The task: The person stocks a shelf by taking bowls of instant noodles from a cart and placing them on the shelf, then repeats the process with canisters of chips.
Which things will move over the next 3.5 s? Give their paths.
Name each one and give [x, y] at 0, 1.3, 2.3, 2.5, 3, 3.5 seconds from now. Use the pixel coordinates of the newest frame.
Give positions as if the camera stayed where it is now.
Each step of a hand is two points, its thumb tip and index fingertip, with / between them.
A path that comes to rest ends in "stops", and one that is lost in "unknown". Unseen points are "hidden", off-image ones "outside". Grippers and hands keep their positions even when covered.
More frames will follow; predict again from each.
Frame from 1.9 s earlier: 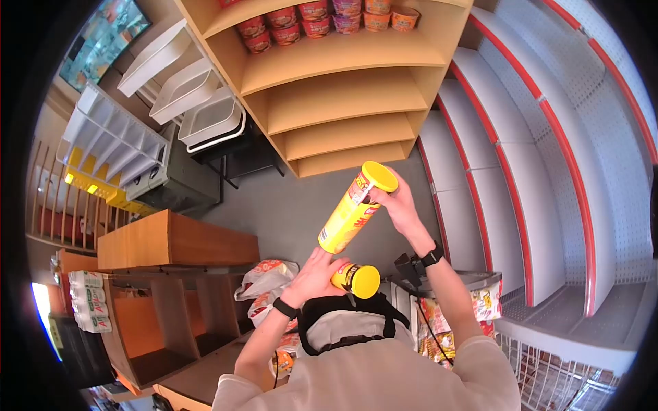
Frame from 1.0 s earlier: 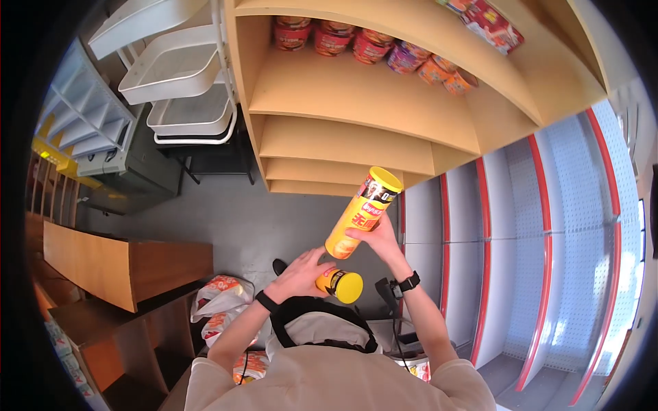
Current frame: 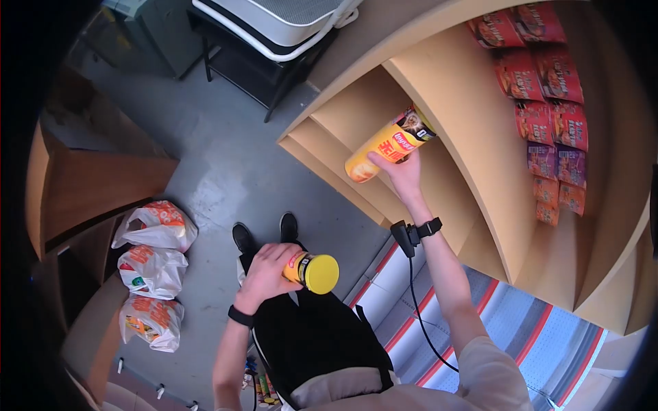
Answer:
yellow chip canister: [389, 145] [411, 57] hidden hidden hidden hidden
yellow chip canister: [307, 270] [291, 242] [279, 226] [272, 215] [281, 211] [345, 182]
left hand: [298, 281]/[298, 251] [290, 250]/[282, 227] [285, 240]/[271, 217] [286, 234]/[265, 210] [291, 229]/[276, 201] [303, 224]/[292, 198]
right hand: [371, 154]/[390, 136] [391, 48]/[409, 40] [444, 115]/[447, 112] [396, 65]/[400, 66] [307, 246]/[305, 213] [325, 210]/[331, 190]

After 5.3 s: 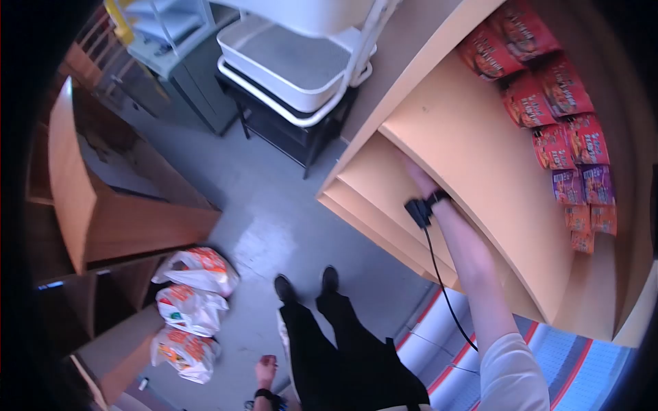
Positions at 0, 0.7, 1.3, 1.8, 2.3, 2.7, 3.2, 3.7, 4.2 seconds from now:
yellow chip canister: hidden hidden [402, 113] hidden hidden hidden [415, 138] stops
left hand: [272, 357]/[274, 359] [269, 366]/[270, 366] [302, 371]/[305, 373] [290, 369]/[293, 370] [233, 351]/[235, 351] [188, 320]/[187, 321] [212, 340]/[212, 335] [221, 391]/[217, 383] [204, 401]/[201, 395]
right hand: [406, 165]/[417, 159] [397, 135]/[403, 124] [394, 111]/[410, 96] [404, 139]/[416, 125] [368, 313]/[372, 301] [312, 402]/[323, 395] outside outside outside

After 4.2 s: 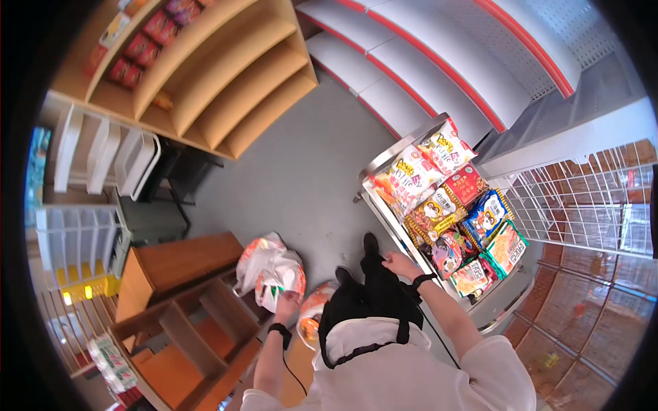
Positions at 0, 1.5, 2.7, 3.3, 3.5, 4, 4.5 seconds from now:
red chip canister: hidden [438, 231] [423, 230] [356, 265] [352, 267] stops
left hand: [298, 295]/[296, 295] [341, 274]/[341, 273] [341, 272]/[340, 270] [352, 275]/[348, 260] [349, 277]/[344, 264] [347, 282]/[340, 271] [352, 278]/[344, 270]
right hand: [382, 265]/[386, 258] [434, 233]/[453, 237] [421, 233]/[440, 231] [358, 266]/[363, 252] [371, 250]/[377, 241] [447, 217]/[463, 218] [447, 218]/[462, 217]

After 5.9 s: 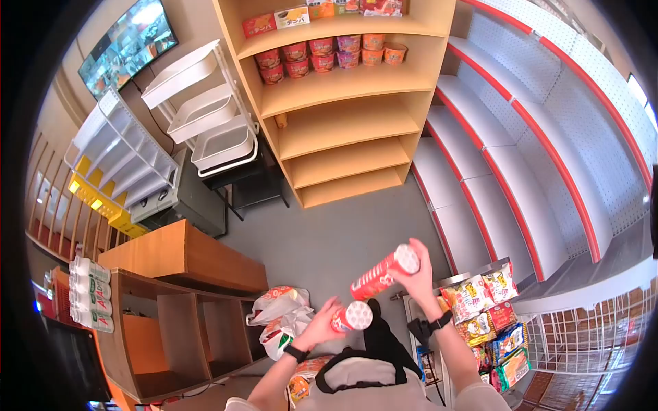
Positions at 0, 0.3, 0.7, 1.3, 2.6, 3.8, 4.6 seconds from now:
red chip canister: [350, 317] [372, 269] [354, 228] [300, 191] [320, 191] [314, 193] [306, 169]
red chip canister: [383, 273] [386, 212] [352, 176] [304, 149] [289, 106] stops
left hand: [346, 334]/[345, 309] [368, 283]/[369, 250] [353, 242]/[349, 213] [297, 201]/[294, 186] [322, 195]/[312, 191] [318, 196]/[307, 194] [310, 168]/[299, 171]
right hand: [390, 272]/[412, 240] [395, 192]/[406, 170] [349, 187]/[348, 163] [300, 158]/[305, 149] [290, 113]/[289, 103] [295, 109]/[294, 105] [317, 183]/[311, 181]

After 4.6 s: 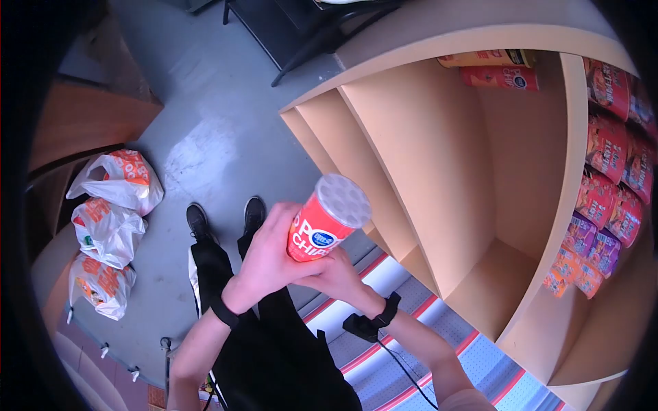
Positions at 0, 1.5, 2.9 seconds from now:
red chip canister: [324, 221] [493, 82] hidden
left hand: [326, 261]/[308, 208] [234, 267]/[225, 251] [91, 246]/[89, 244]
right hand: [291, 280]/[295, 242] [467, 75]/[491, 72] [247, 355]/[257, 347]

